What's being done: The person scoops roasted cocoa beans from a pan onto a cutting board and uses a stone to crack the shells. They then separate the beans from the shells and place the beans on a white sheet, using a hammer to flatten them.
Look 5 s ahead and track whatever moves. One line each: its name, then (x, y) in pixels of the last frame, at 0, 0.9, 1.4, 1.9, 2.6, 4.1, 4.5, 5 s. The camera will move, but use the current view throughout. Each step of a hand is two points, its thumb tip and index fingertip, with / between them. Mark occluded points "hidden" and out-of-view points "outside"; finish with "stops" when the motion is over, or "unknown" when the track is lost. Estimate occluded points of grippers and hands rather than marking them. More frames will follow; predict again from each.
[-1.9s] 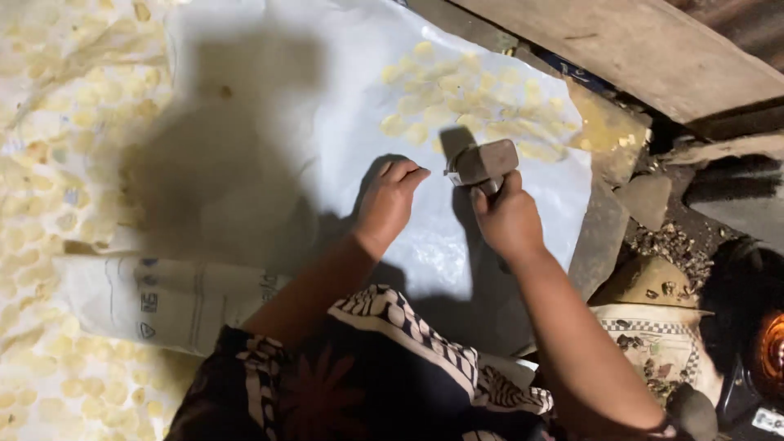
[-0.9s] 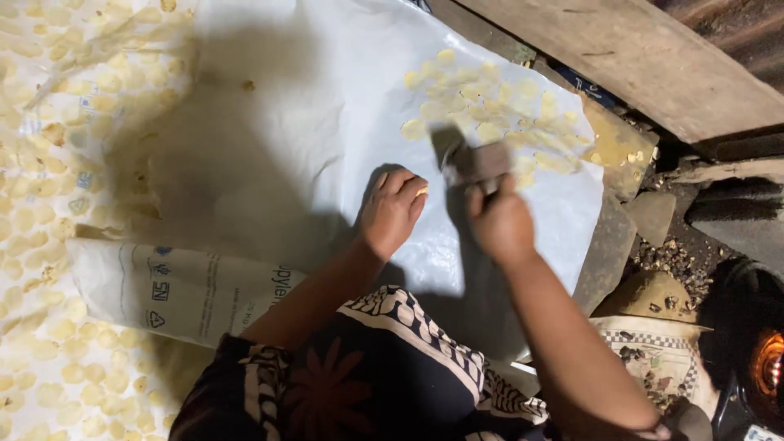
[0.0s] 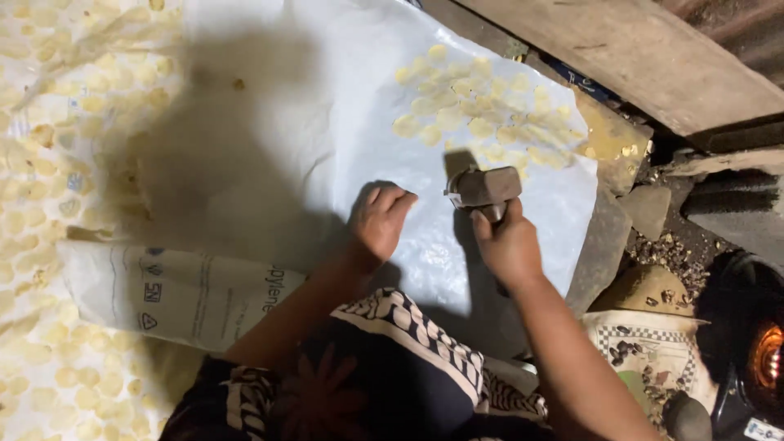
metal hammer with brown handle: (489, 200) (476, 170) (601, 93) (448, 160) (432, 158) (590, 274) stops
left hand: (411, 206)/(415, 197) (396, 199)/(395, 188) (429, 164)/(418, 161) (387, 170)/(394, 159) (369, 186)/(374, 154) unknown
right hand: (478, 215)/(503, 214) (463, 198)/(488, 193) (558, 114)/(536, 186) (441, 173)/(461, 176) (429, 175)/(452, 177) outside outside outside

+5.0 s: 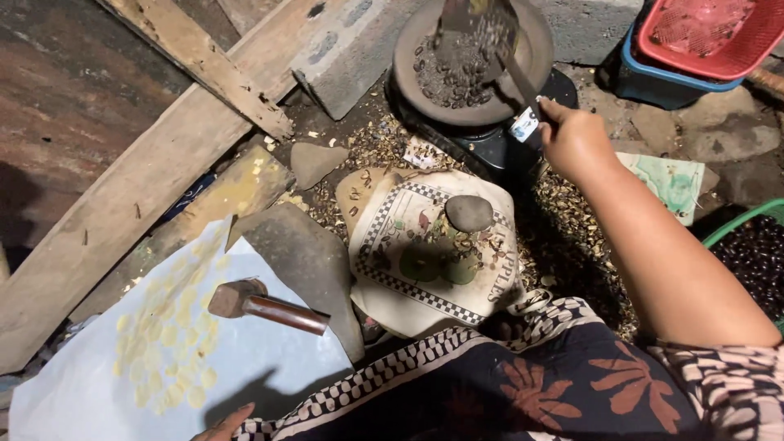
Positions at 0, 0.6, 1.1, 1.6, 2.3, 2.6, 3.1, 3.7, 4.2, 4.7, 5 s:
slotted metal ladle with wooden handle: (500, 51) (469, 98) (523, 46) (486, 68) (468, 111) stops
round grey stone: (469, 212) (469, 212) (469, 212) (469, 212) (469, 212) (469, 212) (463, 201) (404, 206) (420, 213) (433, 241) (433, 245)
right hand: (548, 127)/(542, 102) (499, 130)/(493, 134) (556, 112)/(558, 90) (544, 136)/(539, 111) (412, 235)/(404, 221) (436, 276)/(433, 270) (455, 207)/(455, 185) (405, 220)/(395, 196) (420, 230)/(420, 206) (428, 262)/(429, 236) (428, 264)/(426, 237)

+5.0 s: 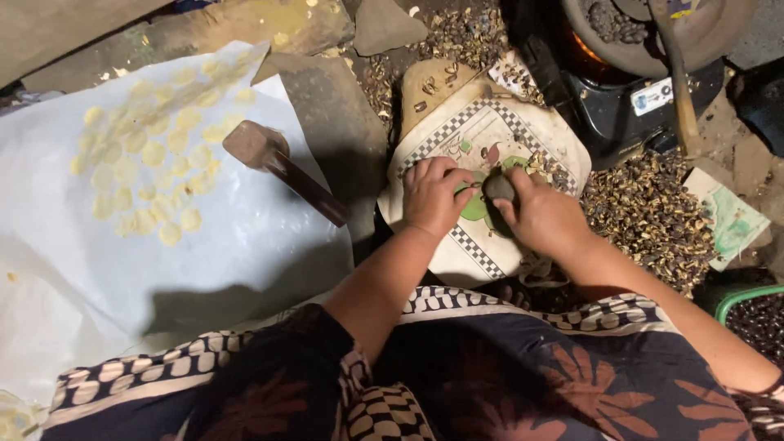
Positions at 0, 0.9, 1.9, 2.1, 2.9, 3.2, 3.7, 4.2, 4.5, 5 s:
round grey stone: (500, 187) (487, 170) (460, 171) (475, 165) (469, 160) (456, 166) (450, 167) (459, 170) (436, 163) (450, 142)
left hand: (468, 194)/(467, 179) (462, 189)/(461, 173) (436, 181)/(437, 162) (436, 179)/(440, 166) (437, 183)/(437, 167) (441, 185)/(439, 173) (426, 177)/(427, 173) (437, 178)/(432, 147) (422, 183)/(411, 148) (425, 183)/(423, 151)
right hand: (498, 207)/(506, 177) (487, 191)/(494, 158) (464, 192)/(465, 156) (474, 186)/(484, 159) (466, 175)/(481, 152) (468, 191)/(463, 162) (456, 186)/(454, 150) (461, 192)/(465, 158) (437, 185)/(442, 157) (456, 159)/(451, 131)

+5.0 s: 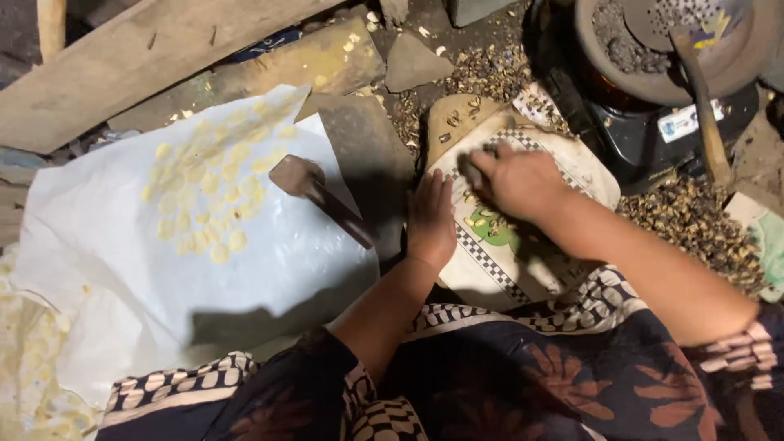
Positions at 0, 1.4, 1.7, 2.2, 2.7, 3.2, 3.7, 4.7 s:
round grey stone: (475, 170) (478, 148) stops
left hand: (451, 208)/(449, 178) (477, 192)/(472, 190) (474, 224)/(471, 214) (476, 201)/(478, 193) (493, 214)/(485, 211) (477, 193)/(483, 200) (496, 202)/(508, 204) (500, 209)/(506, 202)
right hand: (480, 186)/(475, 160) (535, 232)/(534, 226) (483, 219)/(483, 212) (557, 200)/(559, 194) (514, 236)/(509, 227) (507, 240)/(510, 233) (553, 197)/(538, 207) (561, 221)/(532, 201)

